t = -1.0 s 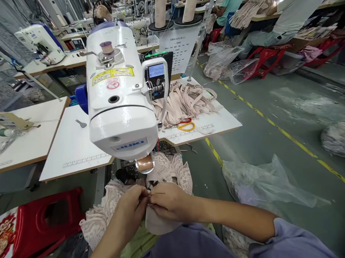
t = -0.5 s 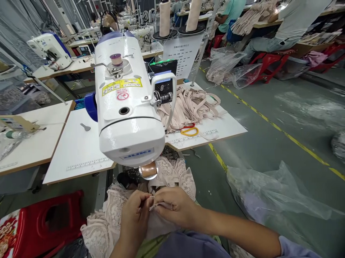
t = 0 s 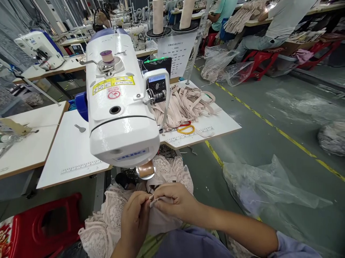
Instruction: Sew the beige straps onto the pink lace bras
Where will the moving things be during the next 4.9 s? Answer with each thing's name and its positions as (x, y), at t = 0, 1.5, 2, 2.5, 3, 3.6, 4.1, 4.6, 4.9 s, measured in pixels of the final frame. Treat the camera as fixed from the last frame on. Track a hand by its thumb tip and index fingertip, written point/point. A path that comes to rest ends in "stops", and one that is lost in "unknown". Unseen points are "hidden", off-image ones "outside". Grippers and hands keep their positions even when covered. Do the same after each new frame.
pink lace bra with beige strap: (164, 201) (164, 198) (160, 186) (157, 183) (163, 181) (164, 180) (161, 180) (158, 180) (158, 188)
left hand: (147, 200)/(153, 200) (146, 183)/(146, 185) (134, 182)/(144, 171) (130, 179)/(143, 170) (139, 180)/(146, 168) (149, 182)/(145, 173) (146, 182)/(141, 173) (137, 181)/(137, 177) (143, 183)/(145, 182)
right hand: (155, 202)/(151, 202) (154, 179)/(153, 183) (150, 167)/(153, 169) (153, 173)/(148, 166) (155, 162)/(147, 157) (152, 159)/(143, 155) (152, 159)/(143, 154) unknown

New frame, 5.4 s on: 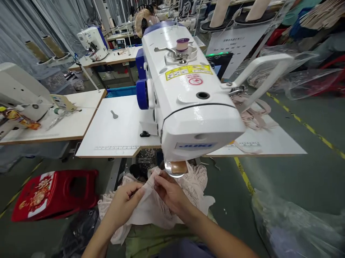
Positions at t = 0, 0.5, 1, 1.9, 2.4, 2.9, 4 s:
pink lace bra with beige strap: (159, 204) (178, 191) (190, 188) (192, 196) (189, 187) (185, 191) (190, 193)
scissors with red and yellow handles: (224, 132) (224, 132) (224, 132) (221, 157) (189, 200) (193, 204) (217, 144)
left hand: (144, 187)/(148, 192) (157, 185)/(160, 190) (164, 184)/(167, 190) (168, 184)/(172, 187) (169, 186)/(173, 191) (166, 181)/(167, 192) (162, 180)/(165, 180)
right hand: (155, 178)/(152, 175) (162, 197)/(160, 195) (166, 188)/(162, 186) (229, 164)/(224, 155) (193, 210)/(187, 193) (200, 221)/(191, 198) (220, 151)/(218, 145)

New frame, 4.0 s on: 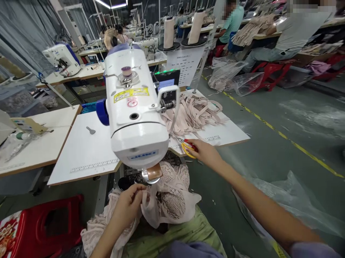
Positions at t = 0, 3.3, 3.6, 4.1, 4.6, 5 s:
pink lace bra with beige strap: (170, 197) (166, 188) (164, 189) (168, 204) (164, 194) (165, 198)
left hand: (143, 191)/(147, 190) (146, 179)/(150, 178) (146, 180)/(149, 176) (152, 189)/(154, 183) (159, 203)/(159, 208) (148, 204)/(153, 209)
right hand: (190, 151)/(189, 146) (160, 161)/(157, 156) (161, 162)/(162, 164) (167, 171)/(167, 176) (171, 199)/(170, 200) (174, 202)/(170, 200)

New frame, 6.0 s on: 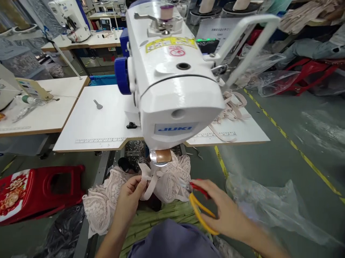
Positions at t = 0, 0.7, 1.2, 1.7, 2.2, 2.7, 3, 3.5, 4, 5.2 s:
pink lace bra with beige strap: (170, 181) (177, 170) (179, 168) (180, 168) (178, 168) (173, 179) (175, 177) (175, 178) (175, 179) (181, 173)
scissors with red and yellow handles: (198, 201) (174, 191) (172, 189) (175, 191) (176, 193) (199, 166) (197, 125) stops
left hand: (145, 179)/(149, 180) (151, 181)/(154, 178) (153, 182)/(153, 178) (154, 184)/(155, 181) (152, 185)/(153, 185) (148, 181)/(150, 183) (143, 182)/(141, 178) unknown
right hand: (201, 206)/(191, 181) (174, 207)/(164, 179) (165, 196)/(162, 174) (167, 196)/(163, 176) (170, 196)/(166, 178) (198, 168)/(194, 155) (198, 130)/(198, 121) (172, 125)/(167, 126) unknown

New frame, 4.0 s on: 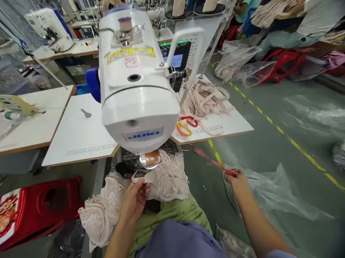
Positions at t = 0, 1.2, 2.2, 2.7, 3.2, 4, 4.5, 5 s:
pink lace bra with beige strap: (168, 179) (173, 173) (171, 172) (165, 176) (169, 172) (167, 174) stops
thread snips on a red cord: hidden (164, 185) (162, 184) (181, 175) (157, 185) (159, 191) (160, 190) (160, 188)
left hand: (143, 178)/(142, 179) (153, 181)/(153, 180) (157, 188)/(154, 184) (146, 182)/(145, 181) (154, 186)/(151, 182) (147, 186)/(147, 183) (149, 188)/(148, 186) (149, 189)/(147, 186)

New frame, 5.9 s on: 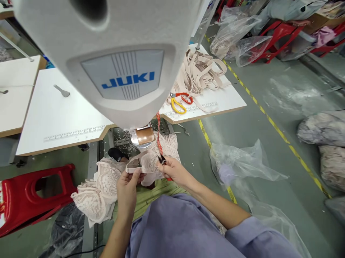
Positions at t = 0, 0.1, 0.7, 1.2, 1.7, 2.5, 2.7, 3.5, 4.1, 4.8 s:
thread snips on a red cord: (163, 162) (165, 161) (182, 140) (148, 176) (149, 175) (155, 171) (150, 172) (146, 174) (147, 173) (162, 165)
left hand: (140, 169)/(140, 167) (142, 169)/(141, 167) (129, 165)/(129, 167) (136, 169)/(137, 172) (137, 169)/(136, 170) (138, 171)/(138, 169) (140, 171)/(139, 169) (136, 169)/(136, 168) (136, 169)/(137, 167) (140, 173)/(140, 171)
right hand: (156, 166)/(162, 168) (159, 167)/(162, 167) (179, 153)/(179, 155) (143, 178)/(143, 185) (143, 175)/(143, 184) (149, 172)/(151, 174) (146, 172)/(146, 174) (144, 175)/(147, 186) (145, 174)/(147, 185) (154, 166)/(155, 168)

